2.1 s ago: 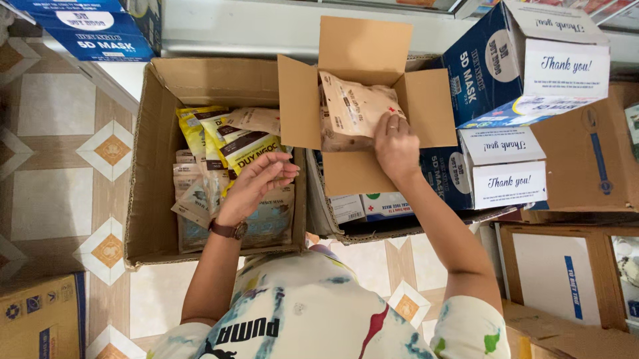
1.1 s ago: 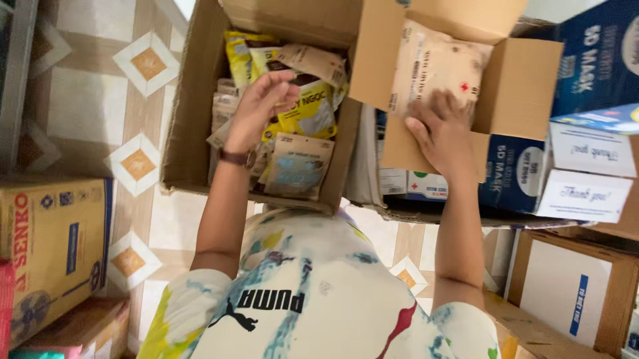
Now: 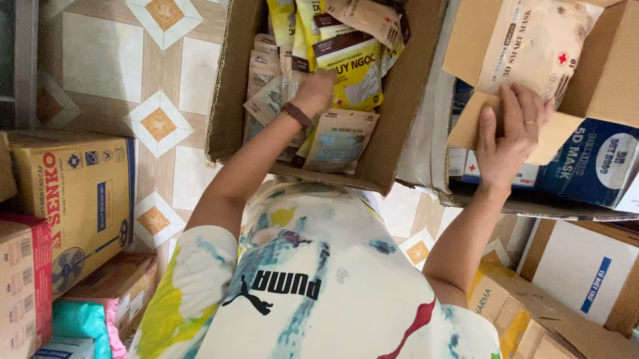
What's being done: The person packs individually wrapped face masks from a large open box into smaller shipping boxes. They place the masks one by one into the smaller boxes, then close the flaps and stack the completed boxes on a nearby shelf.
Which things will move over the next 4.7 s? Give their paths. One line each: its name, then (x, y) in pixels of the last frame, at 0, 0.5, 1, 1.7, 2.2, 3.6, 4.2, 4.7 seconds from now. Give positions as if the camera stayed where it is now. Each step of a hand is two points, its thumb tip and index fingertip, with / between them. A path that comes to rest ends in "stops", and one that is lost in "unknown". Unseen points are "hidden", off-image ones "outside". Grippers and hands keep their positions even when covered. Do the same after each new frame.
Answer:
beige mask packet with red cross: (365, 16) (365, 16) (365, 16) (367, 29) (313, 63) (585, 87) (570, 47) (548, 48)
beige packet with light blue mask: (339, 142) (368, 148) (343, 149) stops
yellow and brown mask packet: (305, 148) (333, 135) (315, 149) (314, 142) stops
left hand: (332, 90)/(333, 82) (351, 175)/(370, 144) (338, 124)/(351, 115) (357, 58)/(360, 29) (276, 20)/(284, 17) (471, 121)/(482, 108) (442, 94)/(455, 73) (437, 105)/(449, 95)
right hand: (486, 110)/(501, 90) (486, 108)/(502, 91) (487, 112)/(502, 96) (483, 119)/(499, 102) (481, 118)/(498, 96) (525, 125)/(535, 100) (545, 87)/(549, 47) (494, 96)/(505, 58)

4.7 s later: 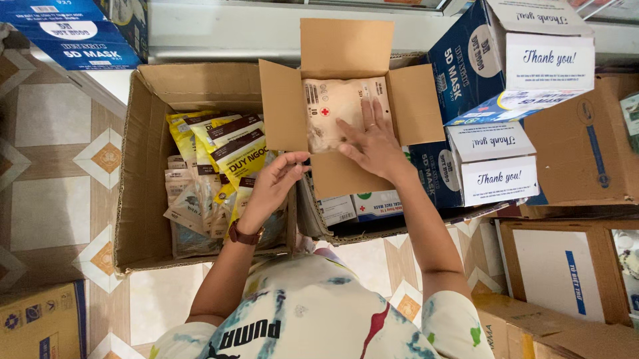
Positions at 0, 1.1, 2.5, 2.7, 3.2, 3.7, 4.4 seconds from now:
beige mask packet with red cross: (345, 113) (362, 102) stops
beige packet with light blue mask: (272, 227) (272, 227) (280, 210) (279, 213) (271, 216) (228, 165) (284, 138)
yellow and brown mask packet: (241, 226) (241, 226) (264, 200) (268, 195) (271, 179) (263, 220) (263, 220)
left hand: (299, 168)/(307, 158) (211, 164)/(209, 158) (271, 179)/(269, 174) (284, 202)/(273, 193) (281, 191)/(271, 182) (206, 168)/(206, 158) (248, 134)/(254, 123)
right hand: (340, 149)/(339, 123) (334, 155)/(333, 139) (333, 155)/(333, 140) (333, 156)/(333, 140) (328, 159)/(328, 142) (325, 163)/(325, 145) (342, 166)/(338, 145)

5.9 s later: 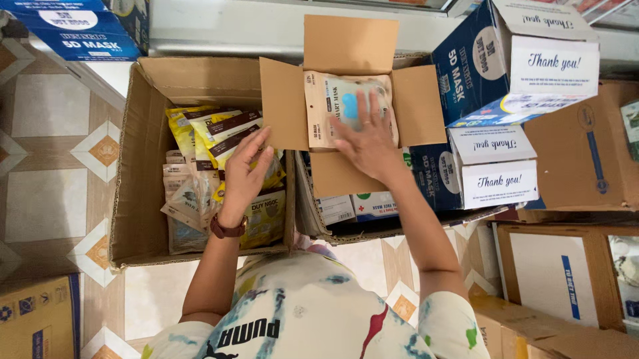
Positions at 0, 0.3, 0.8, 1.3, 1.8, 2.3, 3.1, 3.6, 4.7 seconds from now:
beige packet with light blue mask: (349, 110) (352, 110) (349, 113) (366, 111) (366, 111) (366, 111) hidden hidden hidden
left hand: (270, 150)/(268, 128) (272, 150)/(268, 127) (277, 150)/(273, 124) (333, 177)/(325, 131) (304, 163)/(327, 139) (318, 172)/(326, 131) (327, 107)/(299, 59) (322, 100)/(322, 91) (319, 115)/(289, 81)
right hand: (336, 143)/(332, 120) (323, 149)/(321, 128) (332, 140)/(332, 112) (449, 156)/(460, 144) (428, 148)/(413, 126) (448, 137)/(413, 122) (389, 143)/(397, 125) (386, 141)/(397, 122) (385, 135)/(404, 124)

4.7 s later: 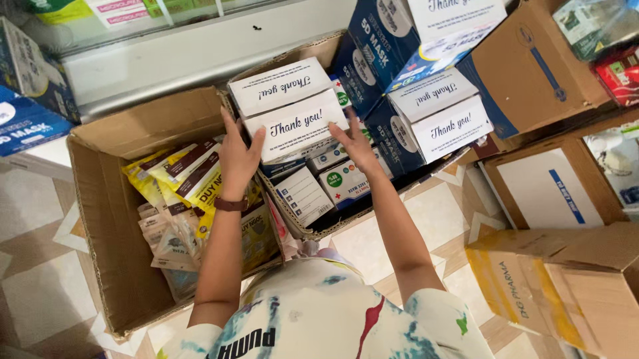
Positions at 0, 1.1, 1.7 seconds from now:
small blue mask box with "Thank you!" flaps: (290, 112) (495, 103) (472, 98)
left hand: (262, 129)/(223, 107) (435, 177)/(430, 118) (455, 166)/(447, 117)
right hand: (332, 127)/(350, 110) (580, 136)/(564, 120) (558, 103)/(539, 97)

